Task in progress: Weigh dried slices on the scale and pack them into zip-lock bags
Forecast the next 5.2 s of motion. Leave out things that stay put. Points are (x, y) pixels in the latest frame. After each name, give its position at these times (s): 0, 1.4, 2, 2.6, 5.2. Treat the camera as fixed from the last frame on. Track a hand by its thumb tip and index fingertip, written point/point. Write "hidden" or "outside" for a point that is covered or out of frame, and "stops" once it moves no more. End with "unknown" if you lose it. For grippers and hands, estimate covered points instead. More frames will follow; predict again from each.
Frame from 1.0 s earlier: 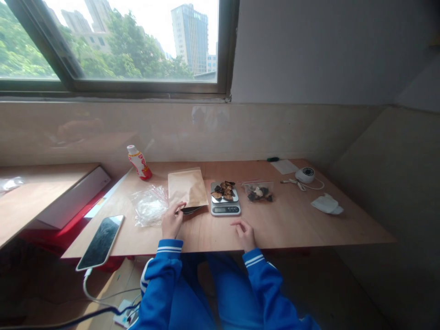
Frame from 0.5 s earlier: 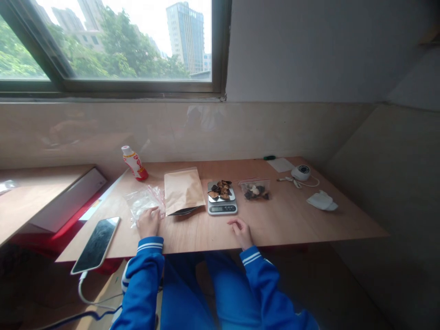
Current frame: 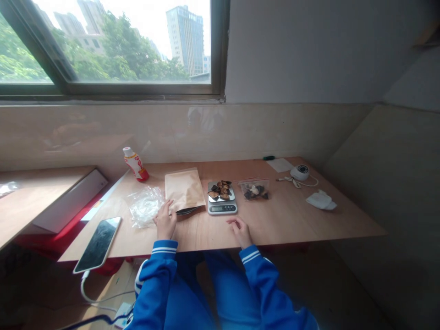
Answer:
brown dried slice: hidden (215, 195) (219, 194) (233, 207) (242, 209)
left hand: (173, 210)/(173, 201) (165, 219)/(169, 211) (167, 219)/(170, 211) (177, 213)/(179, 202) (186, 199)/(184, 195)
right hand: (233, 223)/(228, 223) (221, 190)/(220, 191) (219, 196)/(219, 191) (237, 210)/(234, 209) (197, 204)/(193, 205)

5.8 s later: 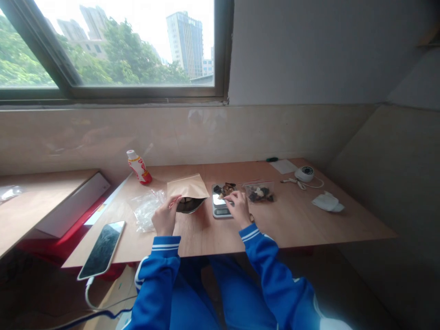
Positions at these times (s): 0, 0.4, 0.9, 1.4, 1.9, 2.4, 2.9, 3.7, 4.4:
clear zip-lock bag: (147, 209) (147, 209) (149, 206) (190, 214) (200, 215) (207, 208) (210, 211) (212, 215) (213, 216)
bunch of brown dried slices: hidden hidden (231, 195) (231, 195) (231, 195) (231, 195) (230, 195) (218, 195) (212, 210)
left hand: (180, 199)/(179, 197) (182, 209)/(183, 206) (163, 216)/(161, 215) (193, 227)/(188, 220) (210, 231)/(209, 222) (201, 215)/(198, 211) (204, 215)/(203, 212) stops
right hand: (227, 199)/(225, 199) (233, 201)/(228, 196) (254, 221)/(251, 216) (224, 225)/(220, 218) (214, 225)/(211, 223) (238, 199)/(238, 193) (228, 199)/(228, 191) (217, 199)/(216, 195) (220, 201)/(220, 192)

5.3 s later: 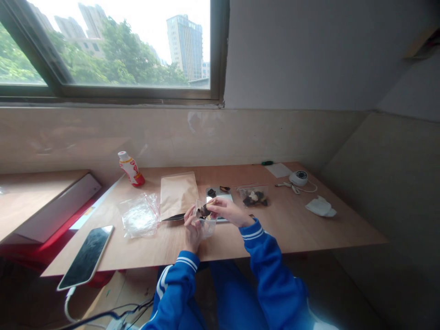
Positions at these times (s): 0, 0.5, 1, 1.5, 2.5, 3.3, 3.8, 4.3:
narrow dried slice: (225, 189) (225, 189) (225, 189) (225, 189) (225, 191) (218, 196) (209, 200) hidden
left hand: (198, 222)/(195, 217) (197, 224)/(196, 221) (196, 224)/(193, 221) (194, 223)/(192, 219) (192, 222)/(191, 219) (193, 222)/(191, 218) (192, 221)/(191, 218) (186, 221)/(185, 220)
right hand: (209, 207)/(207, 207) (202, 206)/(206, 200) (210, 200)/(207, 197) (212, 191)/(211, 192) (226, 192)/(225, 191) (217, 197)/(218, 192) (213, 200)/(210, 198) (202, 220)/(214, 202)

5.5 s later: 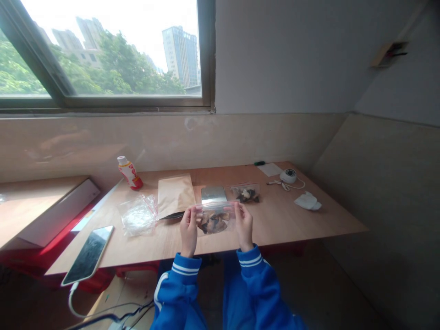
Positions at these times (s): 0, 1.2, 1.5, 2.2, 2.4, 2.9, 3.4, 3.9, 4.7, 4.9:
left hand: (195, 209)/(200, 210) (194, 213)/(195, 213) (194, 213)/(195, 214) (197, 213)/(199, 214) (196, 214)/(197, 216) (194, 213)/(196, 214) (203, 215)/(204, 216) (206, 213)/(205, 206) (209, 214)/(210, 211) (212, 217)/(210, 209)
right hand: (237, 204)/(230, 205) (238, 207)/(235, 207) (237, 208)/(233, 209) (240, 207)/(235, 206) (239, 207)/(234, 206) (231, 210)/(226, 208) (235, 210)/(233, 211) (234, 210)/(231, 205) (233, 212)/(230, 207) (228, 213)/(225, 208)

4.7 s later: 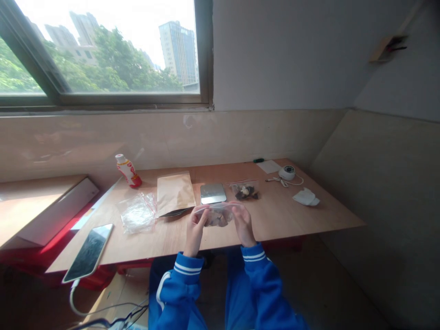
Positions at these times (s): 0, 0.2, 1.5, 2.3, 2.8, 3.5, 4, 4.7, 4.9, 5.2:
clear zip-lock bag: (217, 215) (218, 217) (219, 219) (218, 220) (218, 219) (217, 220) (216, 219) (242, 197) (248, 193) (248, 192)
left hand: (208, 211)/(209, 208) (211, 213)/(209, 206) (211, 213)/(211, 212) (211, 215)/(211, 214) (213, 216)/(213, 212) (215, 215)/(216, 213) (215, 213)/(215, 213) (201, 204)/(215, 206) (192, 211)/(204, 213) (187, 213)/(199, 217)
right hand: (232, 208)/(229, 203) (227, 209)/(224, 204) (229, 209)/(227, 209) (226, 211)/(225, 209) (225, 212)/(223, 206) (220, 211)/(217, 210) (217, 211)/(216, 212) (257, 181)/(249, 187) (264, 175)/(267, 179) (256, 199)/(263, 192)

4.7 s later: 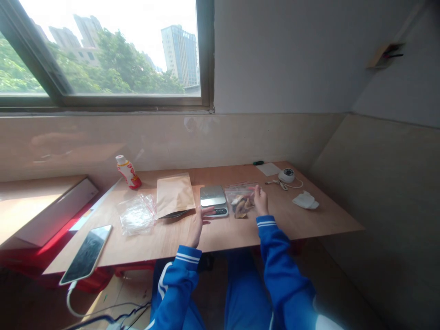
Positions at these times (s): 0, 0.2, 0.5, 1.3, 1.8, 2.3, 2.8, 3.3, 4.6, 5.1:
brown dried slice: (241, 215) (241, 215) (241, 215) (226, 199) (214, 194) stops
handful of pale dried slices: hidden hidden hidden hidden hidden hidden (187, 208) (189, 209) (208, 197) (208, 197)
left hand: (201, 206)/(214, 208) (191, 213)/(203, 215) (187, 215)/(198, 219) (166, 210)/(171, 206) (171, 204)/(172, 199) (174, 210)/(174, 205) (175, 203)/(174, 199) (177, 206)/(177, 201) (173, 210)/(173, 206) (175, 213)/(175, 209)
right hand: (257, 183)/(248, 189) (264, 177)/(266, 182) (256, 201)/(262, 195) (227, 202)/(227, 197) (194, 205)/(187, 203) unknown

